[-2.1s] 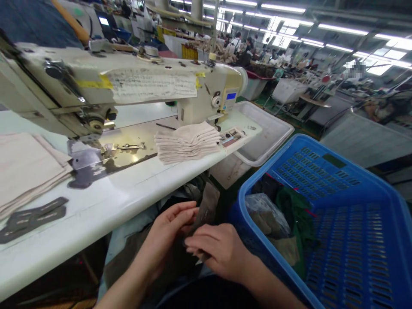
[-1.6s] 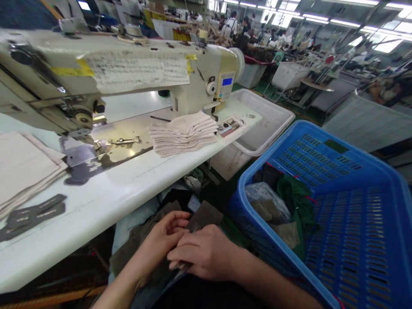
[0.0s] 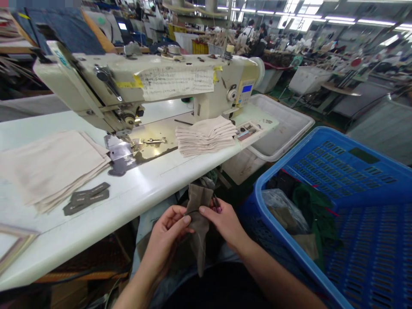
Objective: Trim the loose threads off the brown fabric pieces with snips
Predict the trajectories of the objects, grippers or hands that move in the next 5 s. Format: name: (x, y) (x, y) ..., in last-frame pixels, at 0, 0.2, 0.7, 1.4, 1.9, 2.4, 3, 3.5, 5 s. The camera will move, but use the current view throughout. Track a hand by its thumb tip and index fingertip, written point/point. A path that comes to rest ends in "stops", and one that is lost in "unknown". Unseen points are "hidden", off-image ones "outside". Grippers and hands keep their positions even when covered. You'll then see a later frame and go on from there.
brown fabric piece: (199, 224) (195, 220) (195, 214) (202, 237) (199, 231) (194, 227) (190, 227) (188, 238) (190, 242)
thread snips: (216, 204) (221, 201) (217, 204) (209, 209) (211, 204) (209, 201) (205, 211) (197, 215) (201, 223)
left hand: (194, 216)/(186, 215) (194, 213)/(184, 216) (189, 212)/(185, 219) (198, 227)/(194, 218) (191, 217)/(189, 219) (190, 211)/(188, 208) (189, 208)/(188, 207) (192, 218)/(194, 217) (198, 223)/(198, 224)
right hand: (198, 208)/(200, 208) (210, 200)/(213, 202) (192, 223)/(190, 214) (197, 218)/(197, 222) (197, 221)/(199, 218) (193, 214)/(196, 213) (191, 217)/(196, 216) (196, 214)/(198, 225) (193, 217)/(202, 227)

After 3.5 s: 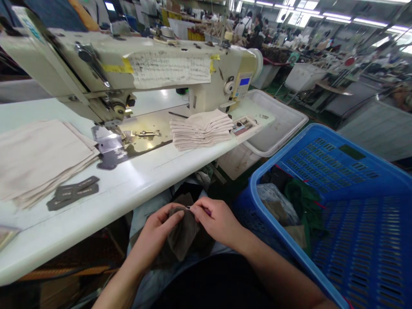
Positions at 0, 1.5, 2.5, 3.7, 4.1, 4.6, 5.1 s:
brown fabric piece: (183, 232) (185, 236) (196, 245) (186, 224) (187, 222) (190, 223) (191, 228)
thread snips: (192, 209) (196, 217) (212, 221) (206, 201) (204, 208) (202, 208) (208, 211)
left hand: (187, 212)/(189, 211) (193, 217)/(193, 218) (205, 235)/(196, 229) (194, 209)/(190, 216) (193, 209)/(188, 214) (195, 212)/(192, 218) (196, 212)/(193, 216)
right hand: (191, 208)/(193, 218) (188, 211)/(198, 221) (200, 231)/(205, 230) (196, 203)/(198, 206) (196, 207)/(199, 211) (195, 207)/(202, 209) (195, 210)/(195, 213)

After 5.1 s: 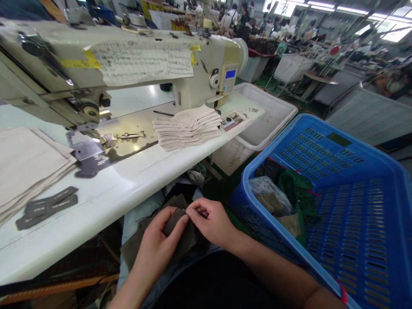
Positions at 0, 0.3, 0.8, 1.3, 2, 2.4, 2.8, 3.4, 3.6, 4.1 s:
thread snips: (200, 212) (201, 208) (192, 210) (192, 211) (198, 211) (200, 207) (200, 201) (192, 206) (191, 208) (192, 210)
left hand: (187, 215)/(185, 218) (185, 214)/(185, 221) (181, 214)/(181, 221) (184, 218)/(185, 224) (183, 219)/(184, 227) (185, 216)/(180, 229) (181, 212)/(179, 222) (182, 212)/(180, 223) (183, 214)/(182, 224) (182, 216)/(182, 226)
right hand: (186, 213)/(187, 216) (187, 210)/(190, 216) (187, 209)/(189, 212) (185, 211)/(191, 212) (187, 209)/(187, 212) (189, 208)/(189, 212) (190, 200)/(192, 203) (187, 206)/(188, 209) (186, 208)/(188, 210) (184, 210)/(190, 210)

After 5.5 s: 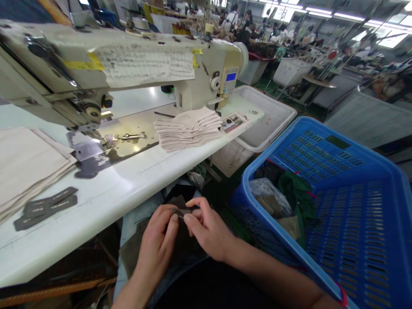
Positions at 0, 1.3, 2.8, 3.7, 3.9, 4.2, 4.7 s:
thread snips: (188, 214) (190, 214) (194, 211) (197, 213) (202, 202) (192, 210) (192, 211)
left hand: (177, 214)/(183, 218) (180, 216)/(185, 224) (178, 215)/(182, 220) (183, 213)/(180, 207) (181, 212)/(182, 213) (179, 213)/(179, 213) (182, 214)/(183, 213)
right hand: (187, 215)/(187, 208) (186, 212)/(188, 213) (181, 217)/(185, 213) (189, 213)/(184, 214) (189, 203)/(190, 209) (189, 208)/(190, 210) (186, 212)/(191, 217)

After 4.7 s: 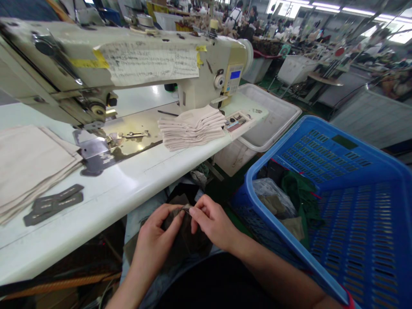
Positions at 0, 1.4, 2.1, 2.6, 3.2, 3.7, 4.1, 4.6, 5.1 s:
thread snips: (194, 210) (198, 213) (204, 205) (189, 211) (194, 210) (196, 211) (201, 203) (203, 204) (192, 208)
right hand: (189, 210)/(194, 216) (186, 215)/(189, 214) (191, 204)/(196, 213) (189, 209)/(186, 207) (184, 209)/(190, 212) (183, 209)/(190, 214) (189, 204)/(192, 209) (190, 203)/(195, 211) (191, 207)/(188, 206)

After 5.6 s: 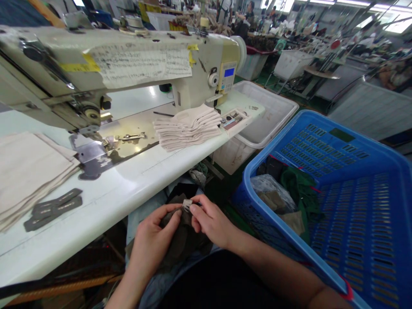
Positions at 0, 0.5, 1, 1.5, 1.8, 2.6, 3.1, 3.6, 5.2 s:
thread snips: (191, 207) (192, 207) (195, 207) (198, 208) (199, 205) (200, 196) (193, 209) (193, 211) (207, 211)
left hand: (181, 211)/(183, 209) (182, 210)/(183, 209) (181, 214)/(184, 212) (183, 215)/(186, 213) (182, 214)/(183, 212) (188, 211)/(186, 212) (183, 213)/(184, 214) (183, 214)/(184, 215) (188, 216)/(186, 224)
right hand: (189, 206)/(187, 208) (189, 206)/(187, 210) (188, 208)/(190, 213) (187, 211)/(192, 210) (186, 209)/(191, 209) (189, 199)/(196, 211) (189, 211)/(186, 203) (188, 213)/(185, 208) (188, 216)/(196, 220)

